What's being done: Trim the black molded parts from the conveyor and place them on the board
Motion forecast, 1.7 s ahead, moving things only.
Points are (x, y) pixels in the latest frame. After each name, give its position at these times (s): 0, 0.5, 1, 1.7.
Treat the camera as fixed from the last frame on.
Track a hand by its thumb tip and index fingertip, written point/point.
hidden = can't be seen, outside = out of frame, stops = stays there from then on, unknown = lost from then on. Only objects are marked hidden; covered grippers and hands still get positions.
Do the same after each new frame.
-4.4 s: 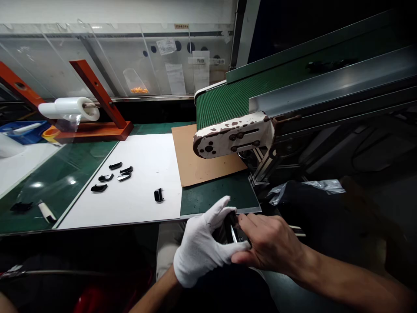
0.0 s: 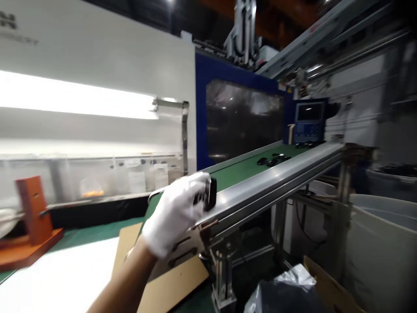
black molded parts on a runner: (207, 194) outside outside outside
left hand: (204, 204)/(212, 195) outside outside outside

